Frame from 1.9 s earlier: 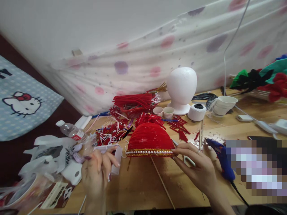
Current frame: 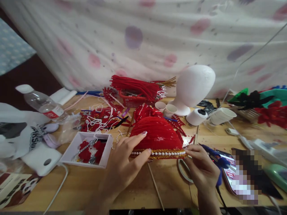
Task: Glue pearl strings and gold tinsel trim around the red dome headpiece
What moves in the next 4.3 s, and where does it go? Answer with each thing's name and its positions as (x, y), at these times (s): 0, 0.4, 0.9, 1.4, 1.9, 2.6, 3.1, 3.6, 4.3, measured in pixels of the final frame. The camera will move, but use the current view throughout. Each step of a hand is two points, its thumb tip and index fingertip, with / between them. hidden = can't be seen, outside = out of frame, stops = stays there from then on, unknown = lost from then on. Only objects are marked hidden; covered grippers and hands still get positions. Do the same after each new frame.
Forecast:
left hand: (140, 154)/(150, 151) (139, 156)/(151, 154) (145, 153)/(146, 148) (146, 152)/(145, 159) (143, 153)/(137, 161) (155, 156)/(146, 156) unknown
right hand: (184, 154)/(184, 152) (182, 154)/(184, 152) (182, 156)/(184, 154) (183, 157)/(183, 158) (181, 159)/(182, 158) (181, 160)/(181, 159) (182, 159)/(182, 159) (182, 165)/(182, 165) (180, 166)/(181, 165)

